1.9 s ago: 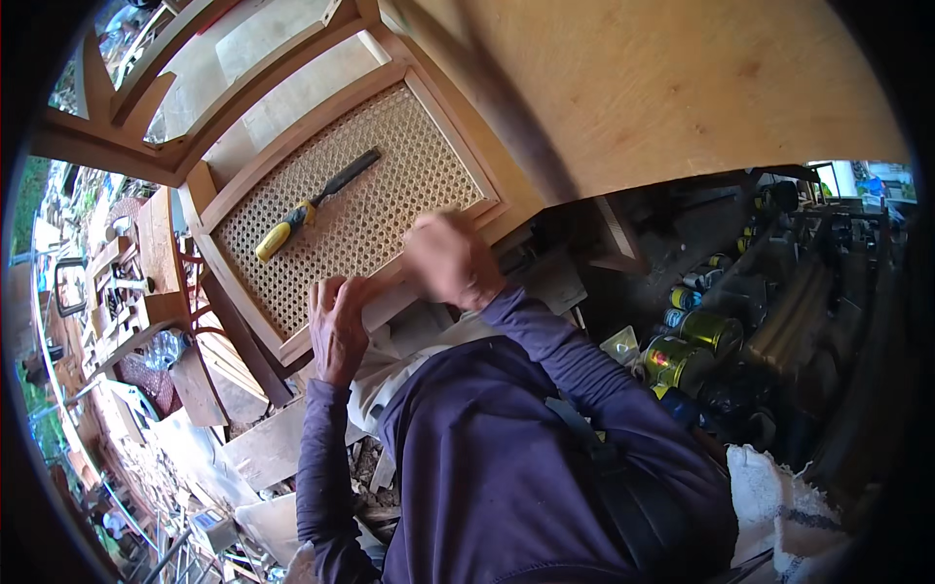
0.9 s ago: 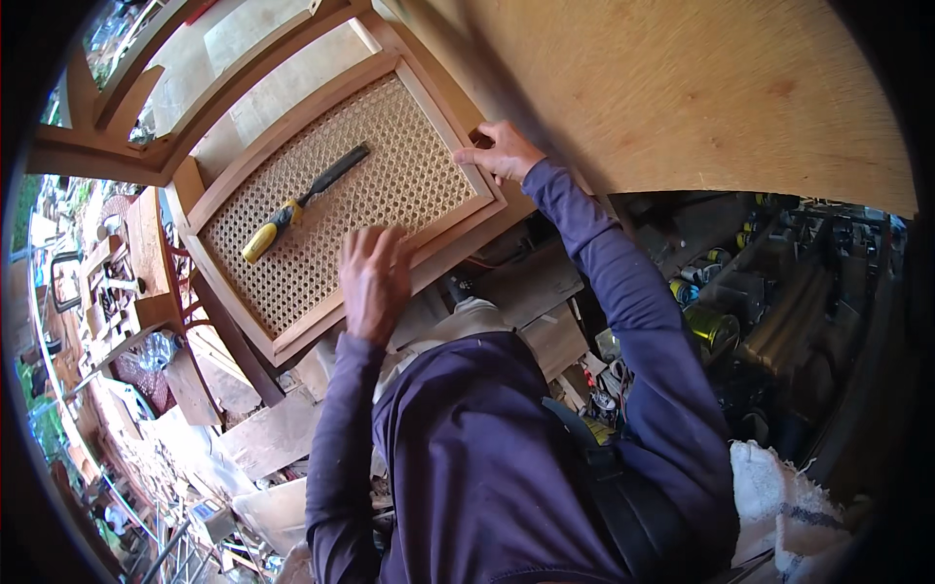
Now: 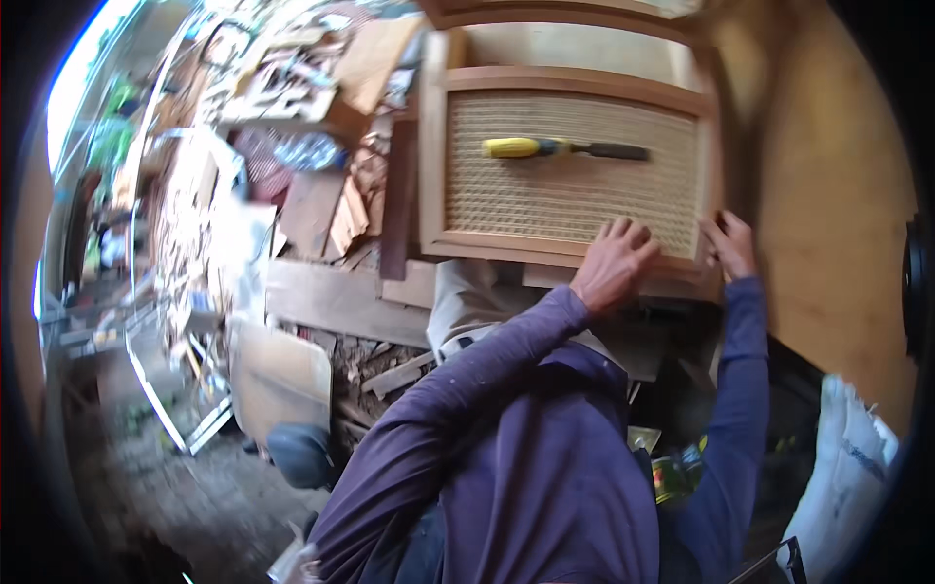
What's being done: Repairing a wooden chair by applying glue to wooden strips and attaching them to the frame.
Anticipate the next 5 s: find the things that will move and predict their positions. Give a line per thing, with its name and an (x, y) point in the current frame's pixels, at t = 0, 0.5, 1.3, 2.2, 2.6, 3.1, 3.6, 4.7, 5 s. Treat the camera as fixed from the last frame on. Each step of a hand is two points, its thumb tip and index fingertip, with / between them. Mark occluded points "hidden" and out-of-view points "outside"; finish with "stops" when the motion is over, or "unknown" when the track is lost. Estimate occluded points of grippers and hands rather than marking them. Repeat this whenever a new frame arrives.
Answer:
long mitred wooden strip: (562, 248) (557, 248) (554, 247) (567, 246) (580, 250) (574, 241) (625, 192) (608, 245) (532, 243)
left hand: (643, 267)/(652, 250) (547, 240)/(540, 231) (537, 254)/(546, 240) (529, 248)/(540, 234) (532, 247)/(548, 239) (523, 242)/(528, 232) (550, 266)/(554, 254) (466, 239)/(474, 228) (469, 242)/(479, 236)
right hand: (699, 214)/(702, 222) (702, 209)/(710, 220) (704, 209)/(709, 216) (680, 203)/(685, 214) (677, 210)/(684, 207) (651, 189)/(674, 183) (708, 270)/(707, 240) (554, 250)/(547, 230) (556, 251)/(550, 236)

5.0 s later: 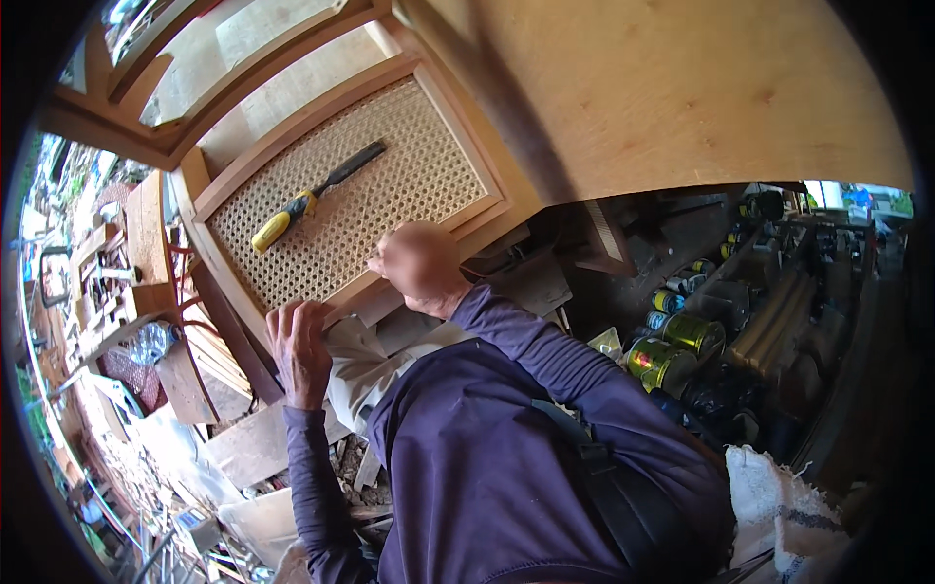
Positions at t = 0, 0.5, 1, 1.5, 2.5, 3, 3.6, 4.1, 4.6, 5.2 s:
long mitred wooden strip: (365, 282) (345, 294) (378, 288) (385, 273) stops
short mitred wooden strip: (232, 269) (232, 269) (246, 265) (248, 268) (241, 269) (240, 269) (240, 267) (231, 253) (229, 248) (254, 266)
left hand: (315, 318)/(319, 307) (321, 302)/(311, 290) (279, 287)/(246, 284) (275, 289)/(249, 270) (258, 289)/(240, 273) (262, 300)/(236, 266) (268, 299)/(236, 264) (249, 276)/(230, 259) (246, 276)/(228, 253) (258, 291)/(236, 241)
right hand: (390, 274)/(377, 265) (359, 296)/(333, 280) (347, 306)/(325, 302) (344, 309)/(328, 304) (341, 303)/(323, 300) (342, 302)/(325, 298) (338, 304)/(326, 299) (334, 306)/(327, 299) (330, 310)/(325, 303) (337, 308)/(332, 299)

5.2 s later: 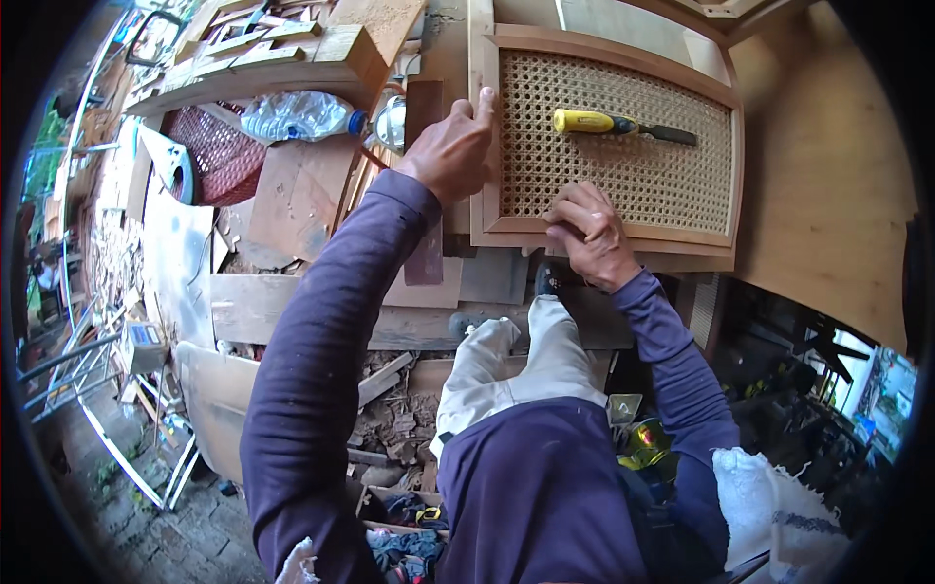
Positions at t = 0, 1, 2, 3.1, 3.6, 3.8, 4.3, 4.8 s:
short mitred wooden strip: (491, 131) (486, 124) (491, 123) (493, 127) (499, 105) (499, 105) (492, 125) (490, 126)
left hand: (470, 158)/(481, 94) (488, 180)/(478, 89) (484, 158)/(484, 89) (482, 138)/(484, 86) (490, 140)/(494, 90) (492, 142)/(494, 91) (483, 150)/(479, 93) (483, 160)/(474, 99)
right hand: (552, 233)/(557, 221) (547, 228)/(552, 217) (542, 234)/(550, 223) (540, 230)/(539, 216) (541, 226)/(547, 215) (537, 228)/(545, 216) (529, 231)/(538, 221) (529, 237)/(533, 226)

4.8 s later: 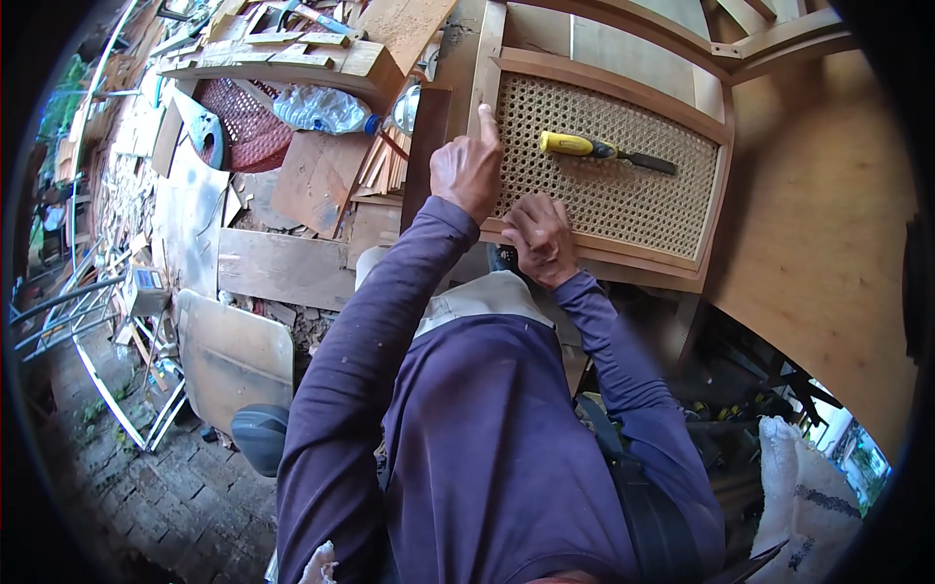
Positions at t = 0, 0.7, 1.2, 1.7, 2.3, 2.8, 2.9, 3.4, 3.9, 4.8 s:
short mitred wooden strip: (486, 134) (479, 137) (460, 227) (465, 246) (482, 252) (474, 263) (475, 264) (436, 261) stops
dark red sanding block: (422, 161) (422, 161) (422, 161) (422, 161) (422, 161) (422, 161) (422, 151) (373, 254) (385, 263) (393, 254)
left hand: (476, 164)/(476, 109) (462, 179)/(446, 178) (365, 251)/(355, 220) (427, 248)/(434, 234) (414, 230)/(427, 211) (434, 187)/(405, 156) (450, 184)/(418, 142) (366, 251)/(358, 231) (396, 255)/(369, 237) (391, 259)/(369, 231)
right hand: (508, 234)/(512, 225) (511, 206)/(486, 159) (510, 246)/(483, 213) (495, 265)/(474, 232) (502, 268)/(487, 248) (483, 276)/(480, 258) (483, 280)/(483, 266) (442, 276)/(446, 267) (441, 264)/(446, 257) (444, 269)/(452, 270)

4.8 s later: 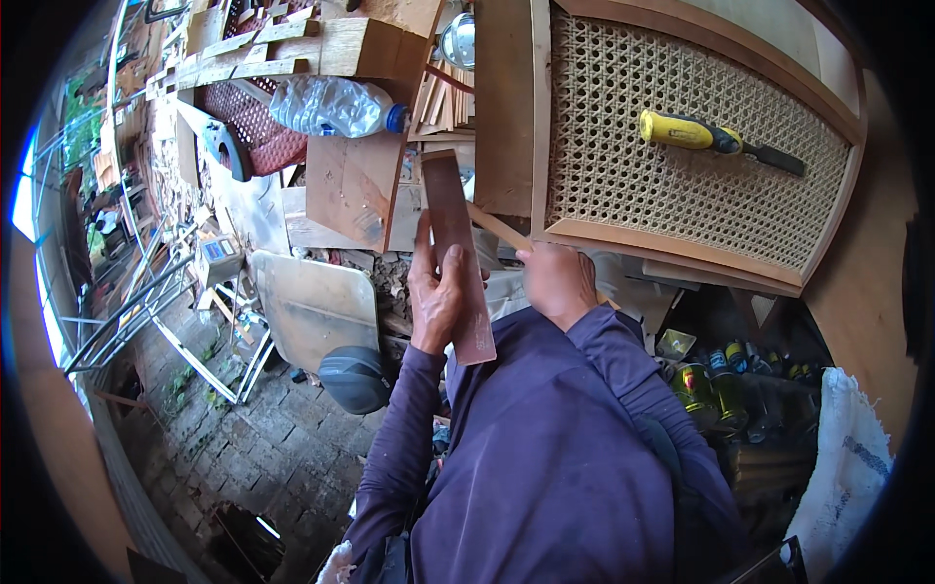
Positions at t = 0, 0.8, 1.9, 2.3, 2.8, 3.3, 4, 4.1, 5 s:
dark red sanding block: (459, 257) (460, 259) (453, 242) (459, 231) (457, 250) (460, 254) (459, 236) (458, 249) (462, 228)
left hand: (458, 253)/(430, 215) (455, 254)/(426, 211) (444, 227)/(415, 187) (453, 224)/(430, 188) (454, 242)/(429, 202) (457, 244)/(430, 202) (453, 232)/(432, 195) (455, 239)/(432, 200) (455, 218)/(427, 181)

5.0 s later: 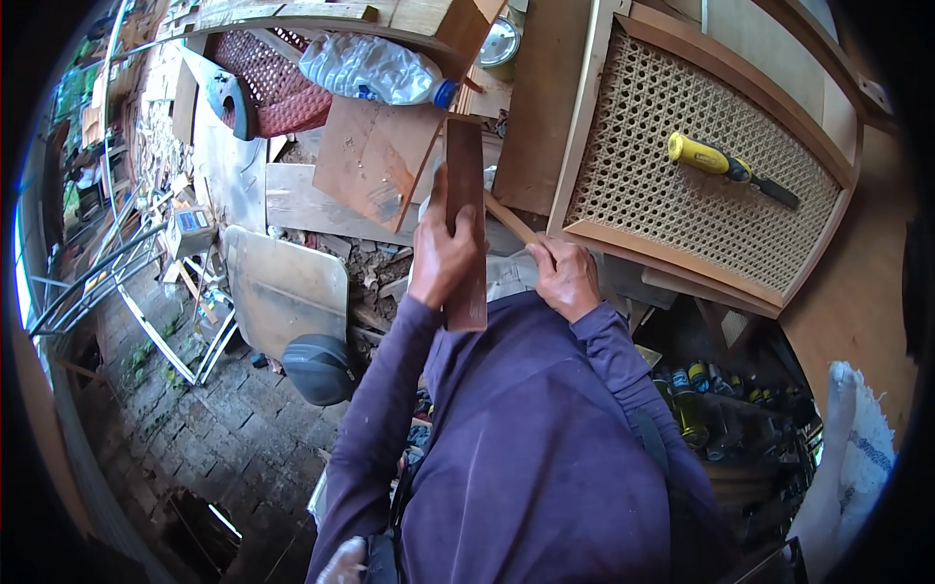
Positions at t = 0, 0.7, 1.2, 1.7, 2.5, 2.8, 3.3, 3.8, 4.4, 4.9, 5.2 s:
dark red sanding block: (466, 223) (462, 247) (463, 241) (465, 229) (467, 229) (465, 234) (465, 226) (463, 226) (465, 237) stops
left hand: (465, 211)/(439, 172) (459, 237)/(432, 193) (463, 228)/(437, 183) (471, 217)/(450, 183) (468, 216)/(441, 172) (467, 223)/(441, 179) (466, 216)/(439, 173) (467, 217)/(439, 173) (466, 222)/(438, 173) (465, 221)/(437, 185) (466, 225)/(436, 187)

